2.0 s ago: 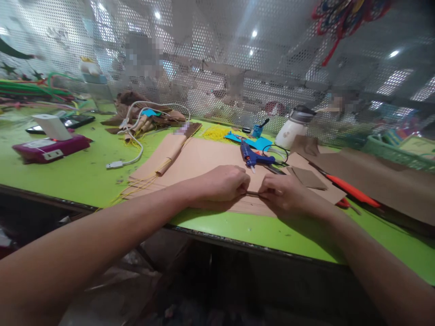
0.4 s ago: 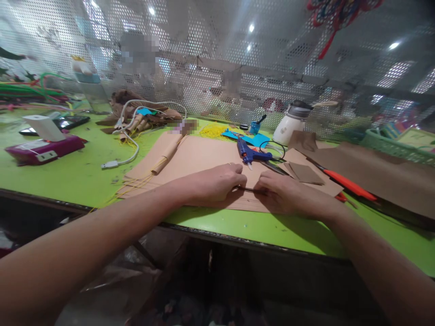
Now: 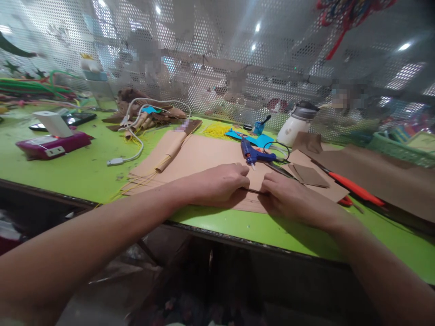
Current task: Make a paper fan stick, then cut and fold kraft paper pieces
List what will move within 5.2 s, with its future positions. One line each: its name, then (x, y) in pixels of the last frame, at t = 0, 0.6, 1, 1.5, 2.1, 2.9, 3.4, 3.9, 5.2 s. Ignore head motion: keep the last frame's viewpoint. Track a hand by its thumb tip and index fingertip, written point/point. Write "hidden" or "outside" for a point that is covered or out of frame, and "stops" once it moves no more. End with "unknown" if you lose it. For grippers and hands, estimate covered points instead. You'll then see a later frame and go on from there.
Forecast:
narrow pleated kraft paper strip: (254, 191) (253, 179) (254, 178) (257, 178) (256, 176) (254, 173) (252, 167) (253, 168) hidden
small kraft paper square: (311, 176) (311, 176) (311, 176) (311, 176) (311, 176) (311, 176) (311, 176) (304, 171) (243, 171)
left hand: (245, 189)/(240, 195) (253, 171)/(244, 188) (254, 180)/(248, 191) (250, 181)/(253, 187) (248, 179)/(255, 182) (236, 177)/(241, 181) (223, 159)/(230, 154) (219, 158)/(226, 155) (247, 161)/(244, 168)
right hand: (264, 198)/(266, 201) (265, 186)/(260, 191) (264, 182)/(255, 173) (261, 178)/(265, 186) (259, 178)/(260, 182) (265, 174)/(263, 183) (269, 163)/(267, 157) (299, 166)/(299, 168) (252, 165)/(249, 168)

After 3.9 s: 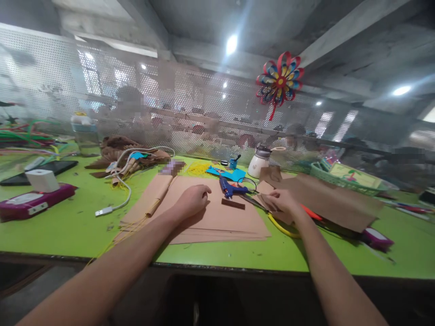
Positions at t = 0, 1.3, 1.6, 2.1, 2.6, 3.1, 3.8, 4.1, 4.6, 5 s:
small kraft paper square: (271, 202) (225, 209) (225, 207) (229, 208) (230, 210) (231, 213) (229, 220) stops
left hand: (206, 198)/(211, 194) (227, 201)/(226, 205) (224, 200)/(225, 202) (225, 195)/(224, 202) (225, 202)/(230, 198) (225, 198)/(232, 196) (235, 206)/(223, 218) (236, 209)/(232, 220) (236, 211)/(230, 221) (234, 211)/(227, 220)
right hand: (267, 198)/(268, 199) (231, 204)/(229, 205) (235, 196)/(235, 198) (239, 198)/(239, 199) (237, 200)/(236, 198) (239, 202)/(237, 199) (237, 207)/(234, 206) (240, 210)/(232, 205) (234, 209)/(237, 215) (233, 209)/(236, 215)

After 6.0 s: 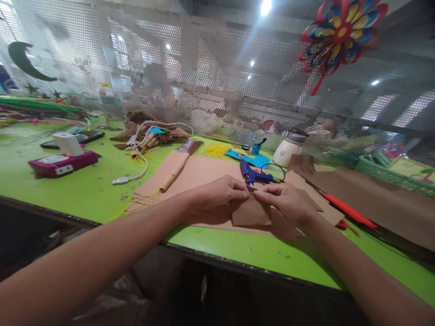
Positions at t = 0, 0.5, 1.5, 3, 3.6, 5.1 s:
small kraft paper square: (251, 210) (257, 206) (253, 208) (255, 206) (255, 195) (250, 222)
left hand: (257, 197)/(251, 206) (254, 194)/(243, 202) (257, 194)/(248, 203) (247, 194)/(243, 197) (256, 202)/(258, 206) (242, 203)/(241, 209)
right hand: (256, 194)/(257, 202) (263, 191)/(264, 196) (260, 190)/(261, 199) (266, 185)/(262, 190) (266, 198)/(255, 196) (258, 209)/(257, 215)

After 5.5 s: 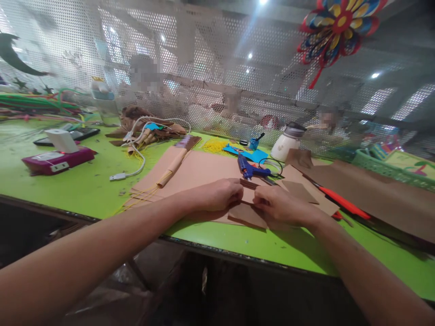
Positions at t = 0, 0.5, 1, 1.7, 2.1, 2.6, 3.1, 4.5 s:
small kraft paper square: (247, 215) (246, 215) (243, 204) (247, 204) (246, 203) (248, 204) (246, 204) (250, 203)
left hand: (236, 200)/(238, 206) (238, 205)/(237, 207) (246, 188)/(233, 197) (247, 191)/(247, 197) (248, 190)/(245, 201) (242, 192)/(243, 197) (242, 192)/(236, 194) (252, 188)/(252, 192)
right hand: (257, 203)/(260, 208) (262, 209)/(263, 214) (257, 196)/(257, 202) (259, 193)/(258, 199) (256, 192)/(252, 196) (257, 193)/(256, 201) (259, 194)/(252, 195) (261, 198)/(258, 201)

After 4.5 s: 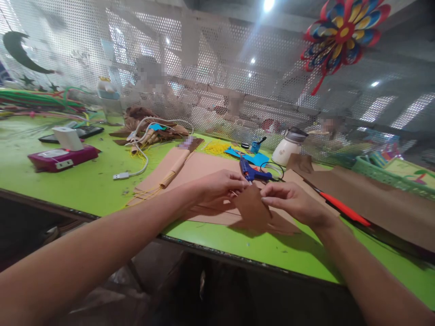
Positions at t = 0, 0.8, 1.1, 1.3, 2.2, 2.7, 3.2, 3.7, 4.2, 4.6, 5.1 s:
small kraft paper square: (252, 206) (250, 218) (250, 218) (250, 218) (251, 217) (251, 217) (251, 215) (252, 213) (251, 215) (248, 214) (245, 207)
left hand: (255, 191)/(254, 195) (244, 203)/(245, 207) (242, 203)/(243, 209) (239, 203)/(242, 209) (236, 203)/(239, 208) (237, 200)/(240, 203) (236, 202)/(237, 202) (240, 200)/(237, 203) (242, 204)/(239, 206) (238, 192)/(244, 193) (251, 194)/(233, 201)
right hand: (263, 201)/(261, 204) (251, 205)/(250, 209) (252, 205)/(252, 209) (255, 206)/(254, 211) (269, 209)/(263, 214) (273, 209)/(267, 215) (264, 206)/(262, 213) (263, 207)/(264, 213) (263, 211)/(266, 214) (261, 210)/(265, 215) (256, 200)/(256, 203)

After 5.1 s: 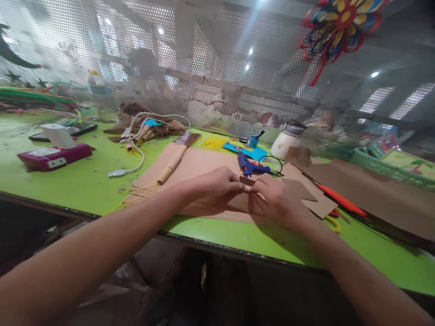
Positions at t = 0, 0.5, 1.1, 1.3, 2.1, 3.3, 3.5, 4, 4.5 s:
small kraft paper square: (243, 202) (248, 202) (248, 206) (247, 206) (247, 202) (252, 207) (251, 210) stops
left hand: (249, 188)/(231, 195) (254, 190)/(242, 199) (247, 195)/(236, 202) (251, 195)/(239, 204) (242, 190)/(235, 196) (251, 186)/(250, 195) (248, 197)/(247, 202) (243, 198)/(242, 205) (244, 199)/(242, 206)
right hand: (254, 194)/(254, 198) (256, 190)/(257, 197) (258, 195)/(258, 200) (256, 194)/(252, 199) (258, 195)/(259, 200) (262, 200)/(255, 203) (257, 199)/(251, 204) (254, 200)/(252, 207) (257, 201)/(256, 206)

